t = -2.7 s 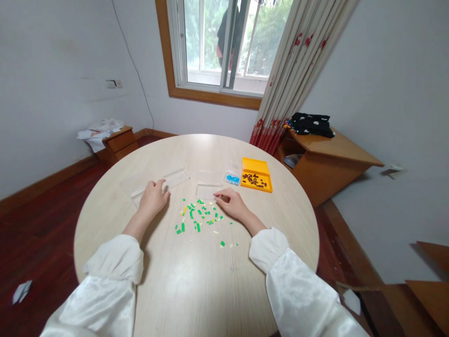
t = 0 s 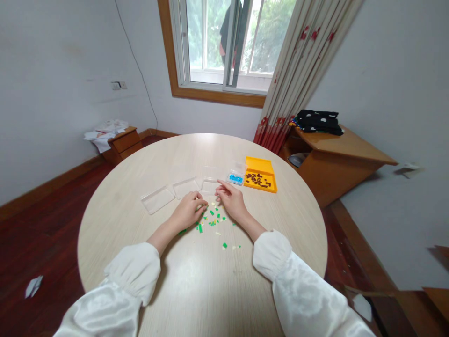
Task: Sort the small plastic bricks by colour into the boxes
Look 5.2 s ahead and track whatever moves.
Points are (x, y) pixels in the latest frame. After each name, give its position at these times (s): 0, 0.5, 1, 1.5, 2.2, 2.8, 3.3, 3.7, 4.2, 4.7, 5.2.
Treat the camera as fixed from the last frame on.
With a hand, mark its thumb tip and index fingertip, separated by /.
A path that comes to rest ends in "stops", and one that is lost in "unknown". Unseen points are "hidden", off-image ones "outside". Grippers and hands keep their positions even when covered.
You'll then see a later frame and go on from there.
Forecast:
small green brick: (206, 206) (205, 207) (204, 198) (215, 190) (218, 186) stops
small green brick: hidden hidden hidden (201, 202) (201, 203) (204, 200) (219, 190) stops
tiny green brick: hidden hidden hidden hidden hidden hidden hidden (187, 198) (188, 201) (202, 199) (216, 191)
left hand: (205, 207)/(208, 207) (205, 208)/(207, 211) (207, 199)/(203, 197) (198, 195)/(197, 197) (199, 205)/(201, 205) (202, 202)/(203, 203) (190, 196)/(192, 199) (183, 199)/(188, 199) (186, 203)/(190, 204) (200, 200)/(198, 198) (195, 197)/(196, 198)
right hand: (217, 193)/(214, 182) (227, 182)/(225, 174) (208, 201)/(203, 196) (217, 192)/(212, 191) (225, 189)/(218, 181) (205, 204)/(204, 203) (220, 189)/(220, 190) (222, 187)/(222, 186) (222, 188)/(220, 188) (206, 204)/(201, 199) (216, 193)/(214, 193)

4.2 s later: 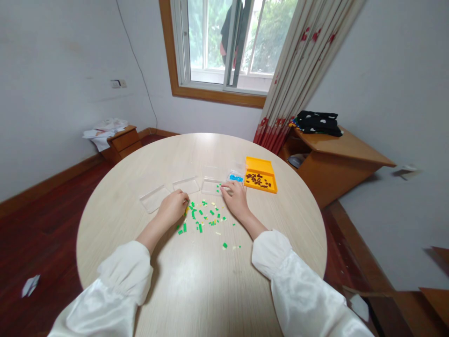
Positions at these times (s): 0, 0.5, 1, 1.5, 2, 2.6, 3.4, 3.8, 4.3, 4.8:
tiny green brick: (188, 200) (202, 198) (216, 191) (218, 190) hidden hidden hidden hidden hidden hidden
green brick: (192, 204) (193, 204) (193, 204) (193, 205) (199, 199) (208, 196) (214, 190) hidden hidden hidden
small green brick: hidden hidden hidden hidden hidden hidden (195, 206) (204, 200) (204, 201) (212, 195)
left hand: (185, 202)/(189, 204) (200, 199)/(198, 197) (195, 196)/(196, 198) (193, 205)/(195, 206) (198, 201)/(199, 203) (197, 197)/(199, 198) (193, 206)/(196, 208) (203, 200)/(203, 204) (206, 201)/(205, 204) (197, 199)/(198, 203)
right hand: (222, 188)/(220, 188) (206, 203)/(201, 199) (216, 193)/(214, 192) (222, 188)/(219, 186) (207, 202)/(204, 201) (210, 199)/(209, 200) (221, 188)/(220, 189) (208, 200)/(206, 199) (205, 202)/(204, 203) (213, 196)/(212, 198)

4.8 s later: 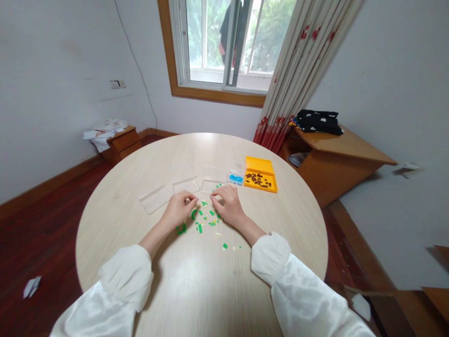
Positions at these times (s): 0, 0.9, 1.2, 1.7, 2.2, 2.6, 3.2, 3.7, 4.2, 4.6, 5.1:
long green brick: (204, 203) (202, 203) (204, 202) (217, 189) stops
small green brick: hidden hidden hidden (204, 204) (204, 204) (204, 205) (201, 203) (204, 202) (217, 192) stops
left hand: (197, 200)/(198, 204) (199, 207)/(201, 209) (200, 202)/(201, 205) (198, 200)/(201, 199) (199, 204)/(203, 203) (200, 205)/(203, 205) (199, 201)/(201, 203) (201, 200)/(202, 204) (203, 205)/(204, 204) (202, 209)/(207, 207) (201, 203)/(203, 207)
right hand: (212, 197)/(211, 199) (213, 194)/(211, 195) (204, 205)/(203, 202) (216, 190)/(215, 190) (221, 187)/(221, 184) (220, 187)/(221, 185) (208, 201)/(204, 198) (205, 203)/(206, 204) (215, 193)/(215, 194) (221, 188)/(220, 185) (210, 201)/(206, 200)

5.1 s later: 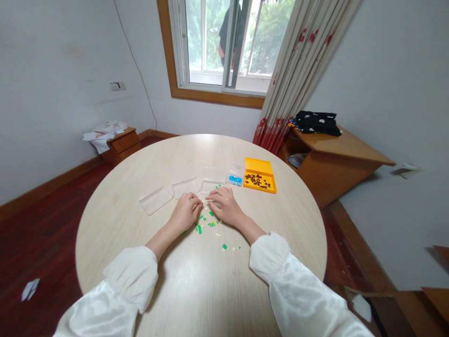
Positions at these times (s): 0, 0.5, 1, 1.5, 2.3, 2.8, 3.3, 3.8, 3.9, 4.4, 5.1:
small green brick: hidden (201, 216) (204, 212) (215, 192) (217, 191) hidden hidden hidden hidden hidden hidden
green brick: hidden hidden hidden (194, 215) (193, 213) (197, 204) (202, 205) (217, 190) (219, 189) (217, 190) hidden
green brick: hidden hidden hidden hidden hidden hidden hidden (194, 212) (194, 212) (193, 211) (196, 203)
left hand: (200, 205)/(202, 208) (193, 199)/(190, 209) (191, 199)/(186, 210) (197, 214)/(190, 218) (192, 214)/(189, 219) (196, 206)/(197, 206) (202, 208)/(197, 205) (196, 205)/(194, 209) (195, 206)/(193, 209) (194, 212)/(195, 212) (195, 205)/(197, 207)
right hand: (209, 202)/(205, 201) (202, 219)/(200, 220) (206, 211)/(203, 213) (217, 192)/(215, 190) (221, 189)/(219, 186) (210, 199)/(207, 200) (205, 205)/(202, 208) (218, 191)/(217, 193) (221, 188)/(221, 190) (219, 189)/(219, 187) (212, 197)/(207, 197)

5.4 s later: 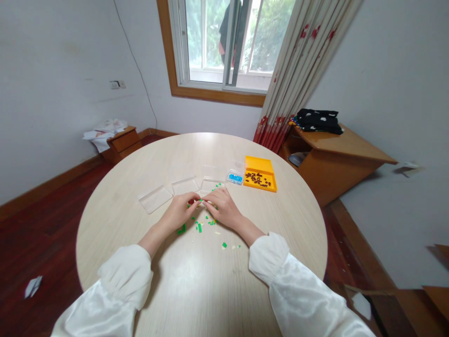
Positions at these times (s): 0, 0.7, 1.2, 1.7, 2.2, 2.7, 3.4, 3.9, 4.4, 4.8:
green brick: (201, 200) (204, 198) (218, 188) (218, 188) (217, 189) (217, 189) hidden hidden hidden hidden
small green brick: hidden hidden hidden hidden hidden (212, 211) (206, 208) (206, 202) (219, 187) (218, 188)
left hand: (199, 202)/(202, 203) (201, 201)/(198, 201) (198, 199)/(203, 198) (199, 200)/(201, 194) (204, 202)/(204, 190) (205, 213)/(214, 210) (205, 210)/(206, 211) (205, 204)/(205, 206) (208, 217)/(217, 216) (203, 213)/(208, 216)
right hand: (204, 203)/(200, 202) (205, 200)/(204, 203) (219, 189)/(217, 190) (208, 199)/(202, 196) (204, 203)/(203, 203) (223, 187)/(220, 182) (218, 193)/(212, 190) (205, 205)/(204, 206) (221, 187)/(221, 186) (221, 188)/(220, 186)

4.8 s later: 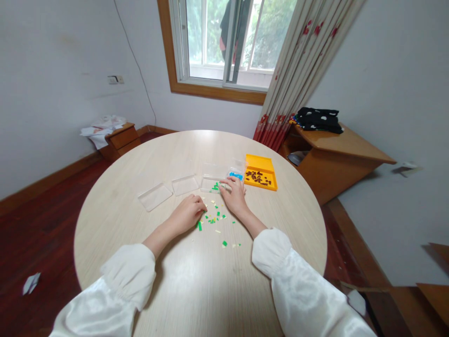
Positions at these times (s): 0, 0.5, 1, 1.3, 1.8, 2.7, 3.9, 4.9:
small green brick: (206, 210) (205, 199) (219, 186) (218, 186) hidden hidden hidden hidden
green brick: hidden hidden (188, 206) (189, 205) (190, 204) (195, 200) (220, 186) (220, 186)
left hand: (203, 210)/(208, 213) (201, 201)/(205, 203) (185, 189)/(187, 196) (188, 202)/(186, 203) (186, 205)/(188, 206) (191, 198)/(193, 202) (201, 199)/(198, 197) (205, 201)/(203, 201)
right hand: (221, 185)/(220, 183) (204, 204)/(202, 201) (218, 188)/(218, 188) (218, 187)/(219, 185) (218, 188)/(219, 186) (211, 193)/(209, 195) (221, 184)/(220, 188) (205, 200)/(203, 203)

